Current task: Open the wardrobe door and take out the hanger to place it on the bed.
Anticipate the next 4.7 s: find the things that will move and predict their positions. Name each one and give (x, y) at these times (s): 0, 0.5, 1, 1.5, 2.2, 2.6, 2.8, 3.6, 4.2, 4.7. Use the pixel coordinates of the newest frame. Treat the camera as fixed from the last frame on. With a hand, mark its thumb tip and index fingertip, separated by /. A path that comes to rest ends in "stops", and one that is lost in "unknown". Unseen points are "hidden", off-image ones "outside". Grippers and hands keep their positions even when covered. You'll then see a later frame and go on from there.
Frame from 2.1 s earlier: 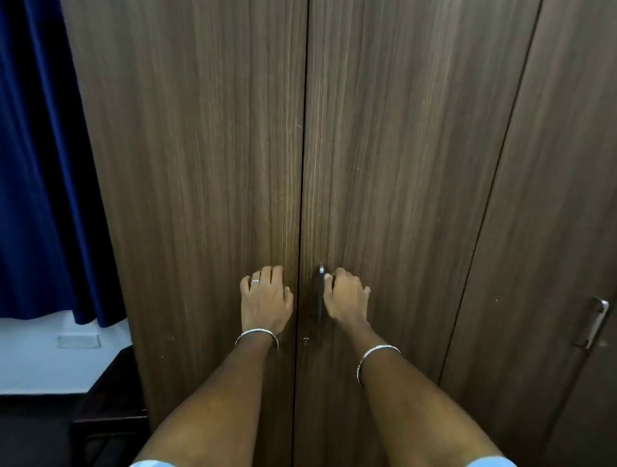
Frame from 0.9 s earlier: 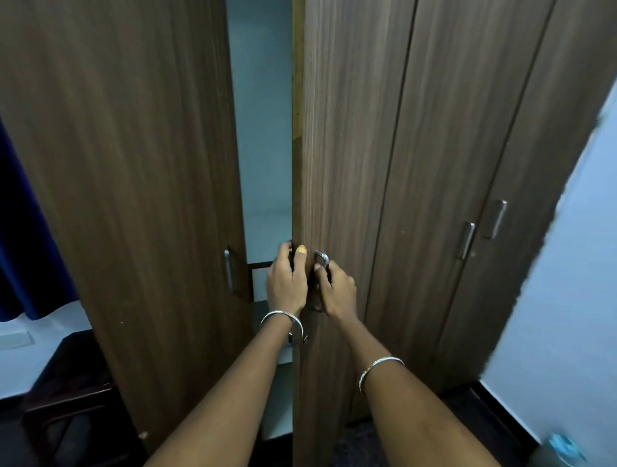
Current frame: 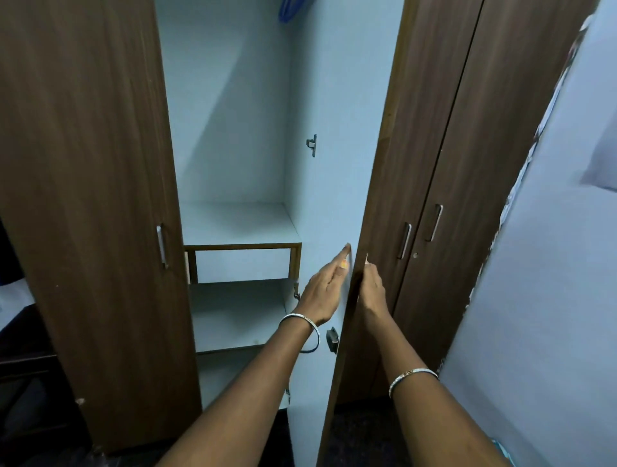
wooden wardrobe door: (96, 221) (96, 221) (96, 221) (96, 221) (87, 186) (91, 193) (86, 201) outside outside outside
left hand: (347, 261)/(350, 245) (347, 263)/(348, 255) (235, 269)/(235, 264) (152, 239)/(154, 233) (156, 218)/(157, 213) (145, 225)/(150, 225) (123, 229)/(124, 226) outside outside outside
right hand: (366, 260)/(353, 264) (379, 292)/(372, 306) (293, 290)/(290, 296) (210, 248)/(211, 249) (168, 196)/(173, 205) (159, 200)/(165, 215) (138, 210)/(146, 227) outside outside (3, 192)/outside

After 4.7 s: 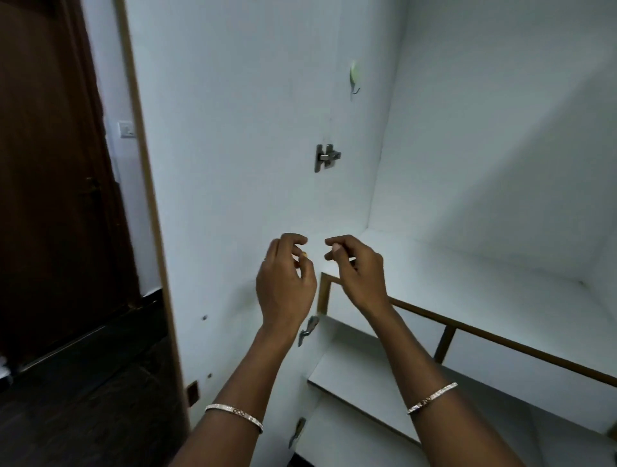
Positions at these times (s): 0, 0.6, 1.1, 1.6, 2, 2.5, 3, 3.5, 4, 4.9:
blue plastic hanger: outside outside outside outside outside outside outside (563, 153) (540, 222) (526, 454)
blue plastic hanger: hidden hidden outside outside outside outside outside (553, 155) (526, 224) (506, 456)
left hand: (299, 257)/(304, 241) (486, 207)/(496, 203) (558, 110)/(565, 108) (598, 33)/(601, 25) outside outside (608, 86)/(598, 77) (550, 155)/(547, 145) (527, 211)/(526, 211) outside/(562, 460)
right hand: (338, 245)/(328, 243) (563, 179)/(550, 174) outside outside outside outside outside outside outside outside

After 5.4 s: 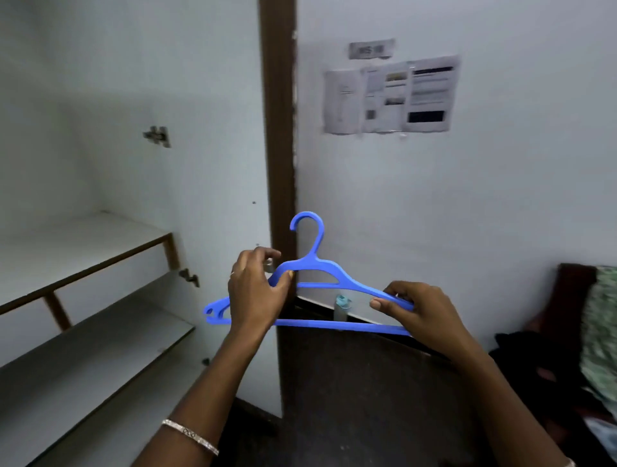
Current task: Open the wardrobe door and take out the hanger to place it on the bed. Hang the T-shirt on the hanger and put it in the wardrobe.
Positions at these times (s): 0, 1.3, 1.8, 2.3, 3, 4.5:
blue plastic hanger: (313, 284) outside outside outside outside outside
blue plastic hanger: (313, 286) outside outside outside outside outside
left hand: (287, 275)/(279, 259) outside outside outside outside outside
right hand: (371, 300)/(388, 309) outside outside outside outside outside

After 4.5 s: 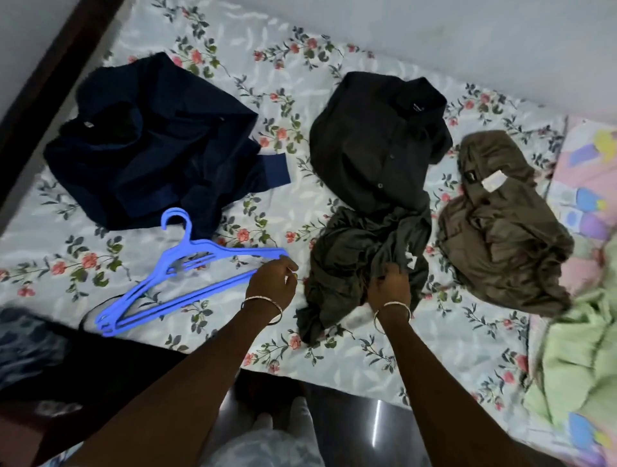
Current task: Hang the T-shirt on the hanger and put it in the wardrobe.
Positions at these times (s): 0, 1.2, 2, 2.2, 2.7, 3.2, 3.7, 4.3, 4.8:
blue plastic hanger: (191, 270) (191, 270) (191, 270) (191, 270) (191, 270) (191, 270) (191, 270) (191, 270) (166, 267)
dark olive printed T-shirt: (362, 260) (334, 271) (244, 282) (234, 285) (272, 358) (226, 291) (255, 329) (228, 357) (217, 327)
left hand: (293, 272)/(297, 270) (328, 213)/(325, 229) (129, 170)/(205, 147) unknown
right hand: (380, 279)/(388, 267) (329, 266)/(325, 260) (387, 232)/(394, 226) (413, 200)/(400, 206) unknown

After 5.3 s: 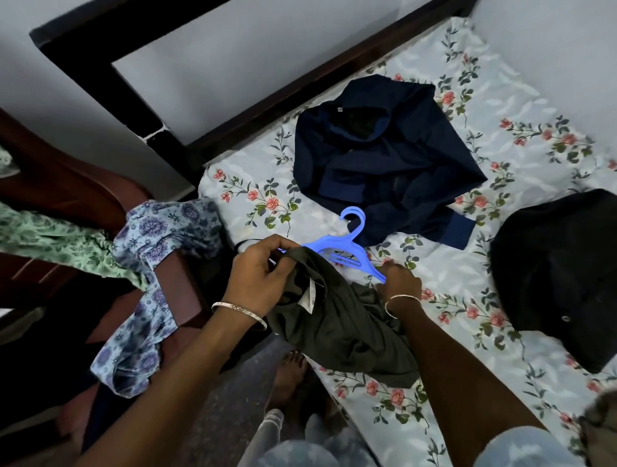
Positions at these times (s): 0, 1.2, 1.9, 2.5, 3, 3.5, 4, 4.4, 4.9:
blue plastic hanger: (337, 252) outside hidden hidden hidden hidden hidden hidden hidden
dark olive printed T-shirt: (339, 320) (353, 347) (395, 392) outside hidden hidden hidden hidden hidden
left hand: (290, 253)/(299, 253) (293, 190)/(302, 186) (551, 156)/(554, 162) unknown
right hand: (381, 284)/(385, 273) outside outside unknown

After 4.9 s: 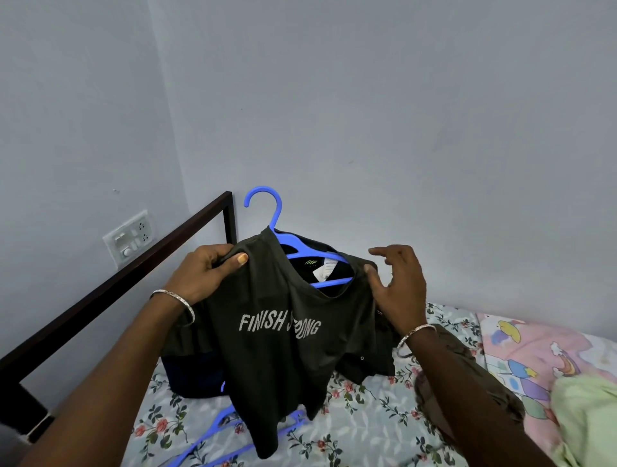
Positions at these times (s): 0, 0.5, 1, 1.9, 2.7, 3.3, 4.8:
blue plastic hanger: (287, 252) (292, 259) (303, 265) (308, 247) (323, 242) (313, 242) (275, 233)
dark olive printed T-shirt: (278, 332) (278, 335) (294, 351) (294, 333) (297, 332) (292, 337) (280, 326)
left hand: (244, 255)/(249, 261) (249, 256)/(254, 269) (260, 264)/(267, 271) (245, 260)/(244, 268) (249, 254)/(249, 245) (272, 245)/(266, 252) (236, 247)/(247, 249)
right hand: (369, 267)/(369, 256) (370, 263)/(366, 269) (344, 256)/(348, 260) (357, 258)/(362, 263) (371, 260)/(371, 263) (364, 251)/(359, 256) (376, 236)/(373, 241)

